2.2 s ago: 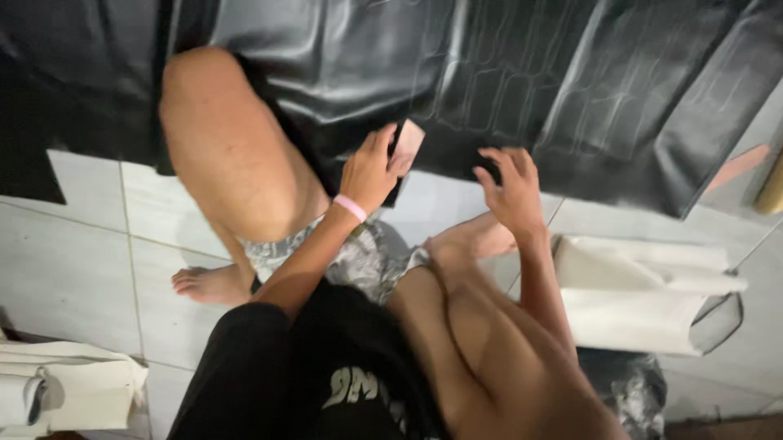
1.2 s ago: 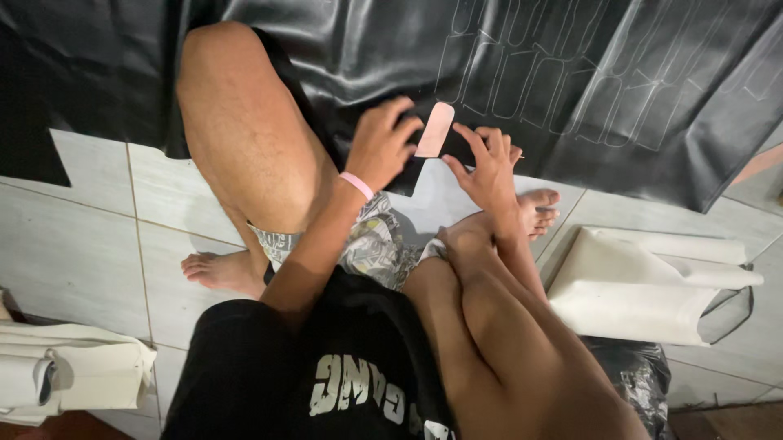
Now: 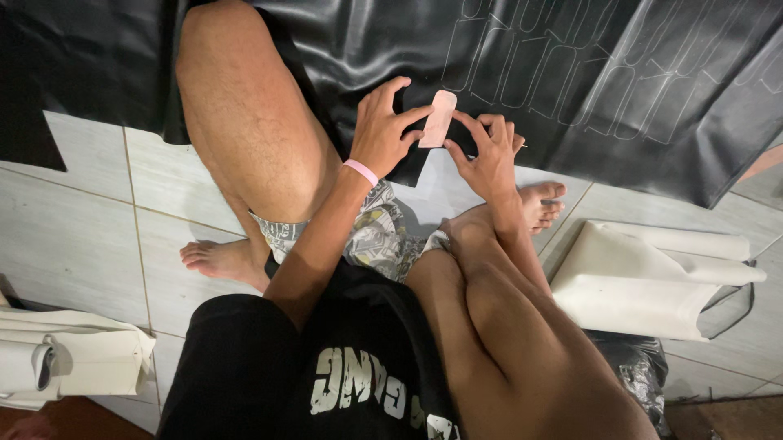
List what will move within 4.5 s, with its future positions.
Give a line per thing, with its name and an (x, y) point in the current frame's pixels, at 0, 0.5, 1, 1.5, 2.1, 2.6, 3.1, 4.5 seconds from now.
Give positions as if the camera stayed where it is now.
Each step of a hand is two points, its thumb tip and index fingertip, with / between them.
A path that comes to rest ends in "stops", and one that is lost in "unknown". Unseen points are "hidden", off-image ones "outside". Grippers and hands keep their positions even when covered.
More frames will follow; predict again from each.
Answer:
small pink pattern template: (437, 119) (433, 122) (438, 117) (438, 120) (446, 119) (446, 120) (445, 120) (462, 121)
thin marking pen: (522, 144) (517, 146) (484, 123) (446, 97) (440, 127) (436, 150) hidden hidden
left hand: (419, 136)/(431, 108) (418, 140)/(422, 117) (425, 135)/(445, 111) (435, 138)/(453, 117) (431, 125)/(439, 120) (436, 124)/(441, 113) (432, 123)/(438, 114) (442, 144)/(450, 125)
right hand: (445, 145)/(456, 115) (443, 149)/(453, 120) (442, 148)/(430, 146) (469, 104)/(457, 101) (475, 150)/(461, 141) (456, 165)/(444, 159) (469, 161)/(460, 157) (461, 152)/(481, 114)

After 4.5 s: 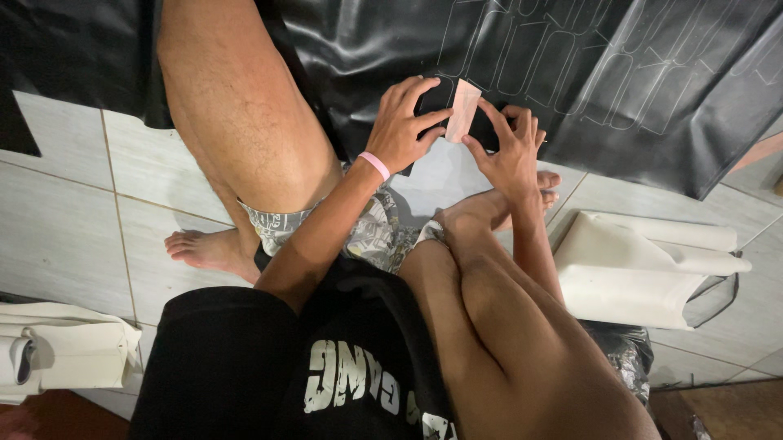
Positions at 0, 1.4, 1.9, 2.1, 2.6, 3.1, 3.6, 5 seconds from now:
thin marking pen: hidden hidden (546, 140) (549, 139) (560, 126) (562, 123) stops
right hand: (460, 142)/(482, 103) (462, 142)/(485, 103) (462, 141)/(485, 102) (468, 142)/(487, 103) (481, 142)/(489, 103) (482, 143)/(488, 103) stops

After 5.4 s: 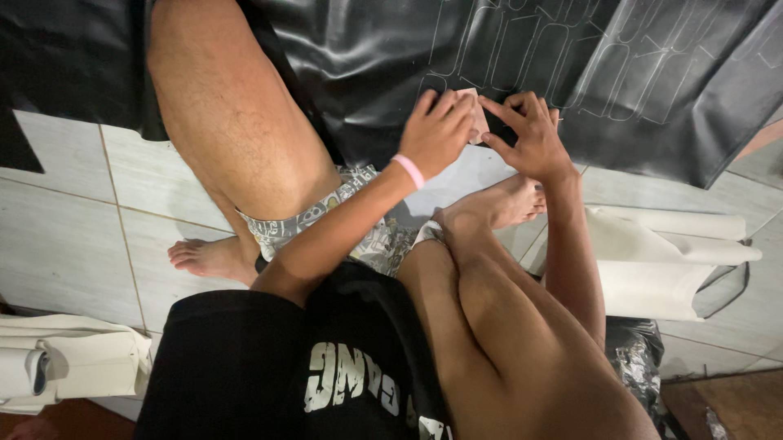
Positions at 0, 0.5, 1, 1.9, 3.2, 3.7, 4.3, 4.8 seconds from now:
small pink pattern template: (473, 115) (472, 113) (469, 115) (472, 116) (468, 115) (504, 98) (477, 75) (450, 54)
thin marking pen: (560, 119) hidden hidden (483, 151) (486, 147) hidden hidden hidden
large black leather sheet with traced outlines: (407, 56) (407, 56) (407, 56) (407, 56) (407, 56) (407, 56) (390, 27) (335, 17)
left hand: (478, 135)/(465, 117) (499, 214)/(559, 199) (486, 129)/(502, 115) (471, 131)/(470, 119) (468, 131)/(468, 114) (500, 153)/(511, 136) outside (428, 35)/outside
right hand: (484, 141)/(486, 103) (501, 129)/(482, 134) (475, 101)/(467, 95) (508, 164)/(497, 163) (508, 151)/(502, 149) (566, 149)/(559, 147) (480, 114)/(500, 79) (459, 101)/(473, 65)

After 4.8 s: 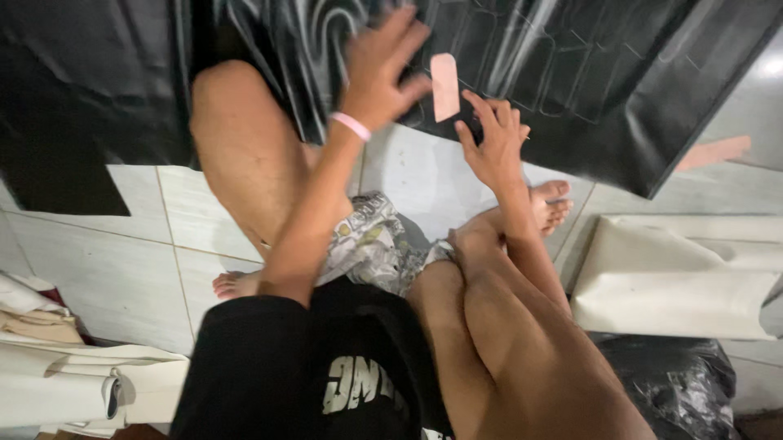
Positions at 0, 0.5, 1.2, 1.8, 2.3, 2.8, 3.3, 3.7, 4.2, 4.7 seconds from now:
small pink pattern template: (444, 87) (441, 105) (442, 109) (443, 109) (444, 106) (448, 108) (446, 111) (444, 106) (443, 110) (489, 123)
thin marking pen: hidden (533, 128) (531, 125) (531, 125) (532, 125) hidden hidden hidden (459, 140) hidden
left hand: (420, 74)/(411, 27) (442, 127)/(424, 76) (440, 138)/(426, 110) (441, 137)/(428, 112) (449, 136)/(445, 119) (487, 144)/(485, 114) (468, 136)/(464, 115) (447, 134)/(450, 121) (444, 133)/(443, 122) (490, 155)/(490, 148)
right hand: (458, 127)/(465, 94) (458, 133)/(459, 106) (459, 136)/(458, 109) (459, 136)/(459, 110) (463, 131)/(464, 106) (456, 132)/(451, 133) (446, 111)/(432, 91) (486, 121)/(470, 115) (487, 137)/(473, 138) (553, 130)/(545, 127)

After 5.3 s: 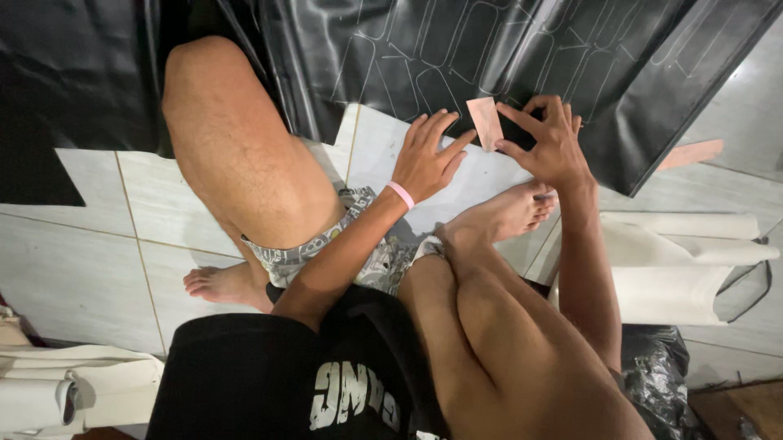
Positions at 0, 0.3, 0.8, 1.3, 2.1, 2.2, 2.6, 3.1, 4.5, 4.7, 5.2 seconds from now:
left hand: (462, 155)/(472, 132) (462, 155)/(471, 125) (463, 155)/(470, 124) (463, 154)/(472, 125) (468, 151)/(474, 125) (476, 146)/(476, 124) (498, 126)/(544, 142) (558, 161)/(577, 183) (490, 131)/(485, 127) stops
right hand: (497, 151)/(504, 111) (496, 149)/(500, 109) (497, 144)/(495, 107) (498, 145)/(498, 109) (500, 146)/(498, 111) (501, 146)/(500, 111) (529, 110)/(514, 101) (498, 137)/(486, 131) (529, 162)/(521, 162) (514, 160)/(509, 159) (511, 160)/(507, 160)

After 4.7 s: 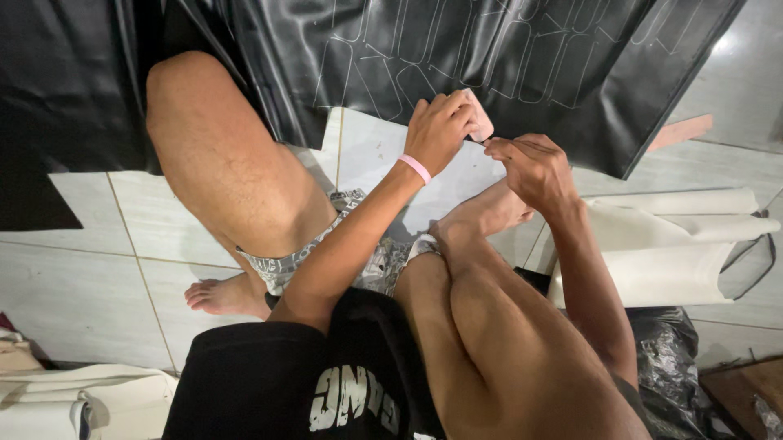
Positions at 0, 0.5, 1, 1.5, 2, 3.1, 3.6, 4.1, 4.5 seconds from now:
small pink pattern template: (477, 116) (476, 117) (477, 116) (461, 93) (482, 113) (540, 89) (540, 82) stops
thin marking pen: (483, 144) (482, 145) (502, 127) hidden hidden hidden hidden hidden hidden
large black leather sheet with traced outlines: (324, 56) (324, 56) (324, 56) (324, 56) (295, 45) outside stops
left hand: (474, 124)/(467, 120) (475, 125)/(467, 121) (471, 125)/(473, 115) (465, 100)/(448, 94) (400, 55)/outside (502, 101)/(519, 79) (506, 101)/(526, 77) (515, 99)/(524, 78) (521, 104)/(524, 79)
right hand: (499, 152)/(495, 152) (497, 153)/(493, 153) (523, 143)/(521, 143) (562, 146)/(558, 138) (474, 136)/(514, 87) (525, 120)/(558, 91) (529, 114)/(555, 86) stops

